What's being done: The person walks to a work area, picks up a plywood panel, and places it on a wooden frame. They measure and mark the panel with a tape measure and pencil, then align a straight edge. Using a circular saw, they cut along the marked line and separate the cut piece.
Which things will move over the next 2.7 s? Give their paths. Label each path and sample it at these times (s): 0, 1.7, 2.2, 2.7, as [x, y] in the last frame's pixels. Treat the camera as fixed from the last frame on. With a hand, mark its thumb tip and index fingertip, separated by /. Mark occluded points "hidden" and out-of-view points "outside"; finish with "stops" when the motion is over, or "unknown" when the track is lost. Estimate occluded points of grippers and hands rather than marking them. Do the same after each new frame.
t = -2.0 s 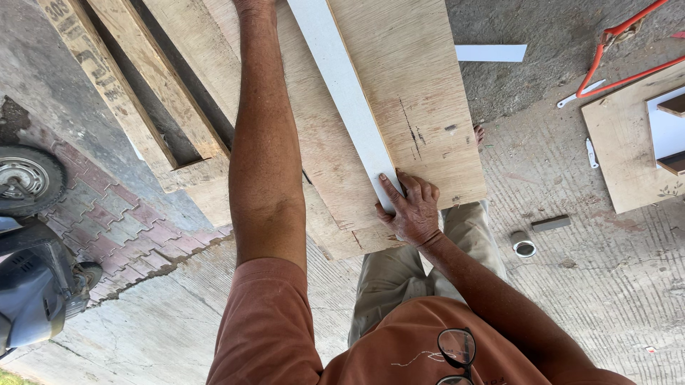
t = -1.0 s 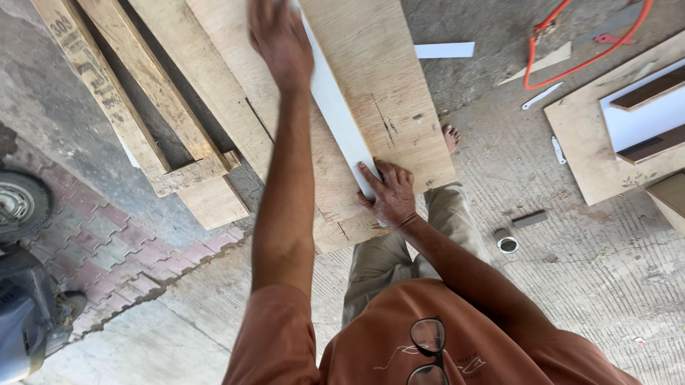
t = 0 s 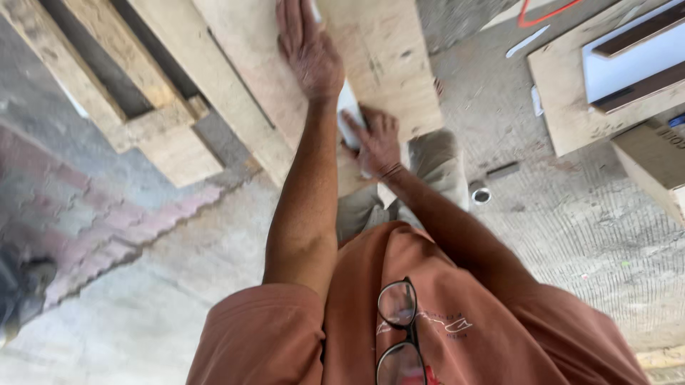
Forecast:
white straight edge strip: [332, 62] [307, 65] [318, 72] [328, 80]
left hand: [319, 22]/outside [295, 11]/outside unknown
right hand: [341, 144]/[339, 108] [365, 17]/outside [388, 27]/[392, 40] [380, 26]/outside

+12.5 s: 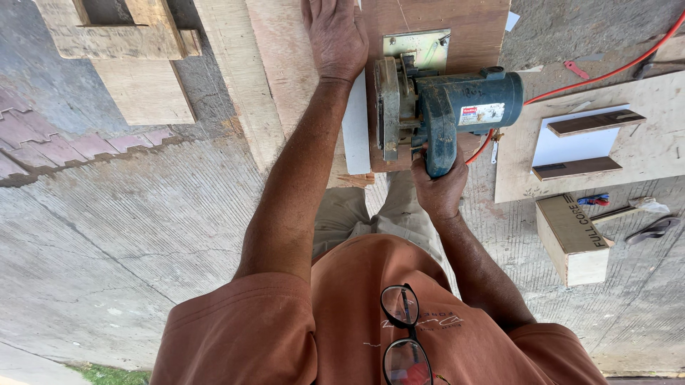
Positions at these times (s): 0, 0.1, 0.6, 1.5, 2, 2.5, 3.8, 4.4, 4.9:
blue circular saw with orange cord: [439, 104] [440, 102] [441, 98] [446, 89] [449, 77] [450, 69] [453, 47] [459, 25] [462, 17]
left hand: [355, 4]/outside [355, 2]/outside [358, 1]/outside [362, 3]/outside [362, 2]/outside [363, 3]/outside [362, 4]/outside [362, 7]/outside [363, 18]/outside
right hand: [419, 159]/[430, 144] [419, 158]/[429, 144] [421, 155]/[431, 141] [424, 145]/[434, 132] [427, 136]/[438, 122] [427, 130]/[438, 114] [428, 109]/[440, 93] [434, 89]/[446, 71] [437, 74]/[449, 55]

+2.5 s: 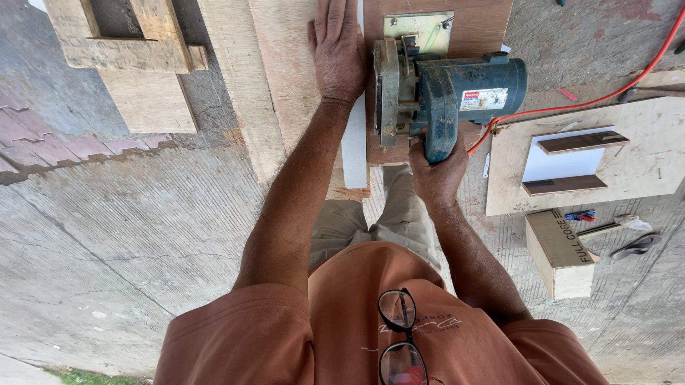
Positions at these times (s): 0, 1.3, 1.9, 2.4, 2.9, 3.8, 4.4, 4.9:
blue circular saw with orange cord: [441, 89] [444, 69] [450, 50] [453, 43] [457, 34] [452, 17] [457, 8] outside
left hand: [361, 24]/outside [360, 25]/outside [360, 28]/outside [360, 37]/[357, 4] [364, 32]/outside [360, 33]/outside [362, 34]/outside [359, 39]/outside
right hand: [419, 145]/[430, 130] [420, 125]/[432, 111] [426, 107]/[437, 92] [428, 94]/[440, 77] [433, 80]/[448, 63] [426, 70]/[441, 52] [429, 59]/[446, 41] [431, 48]/[447, 30]

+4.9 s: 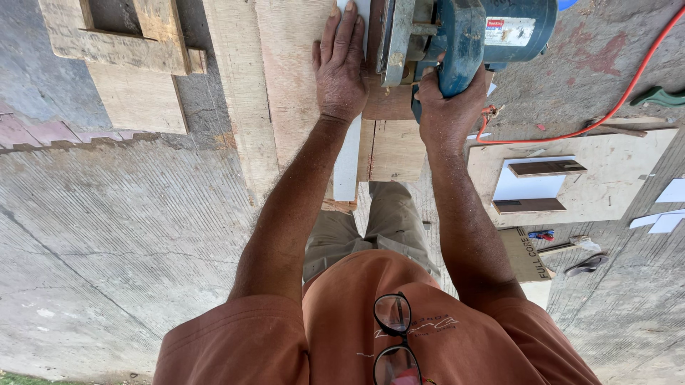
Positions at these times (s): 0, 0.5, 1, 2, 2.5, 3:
blue circular saw with orange cord: [460, 28] [467, 19] [474, 7] outside stops
right hand: [430, 73]/[446, 57] [438, 60]/[454, 44] [444, 44]/[461, 30] [450, 21]/[469, 4] [453, 9]/outside outside

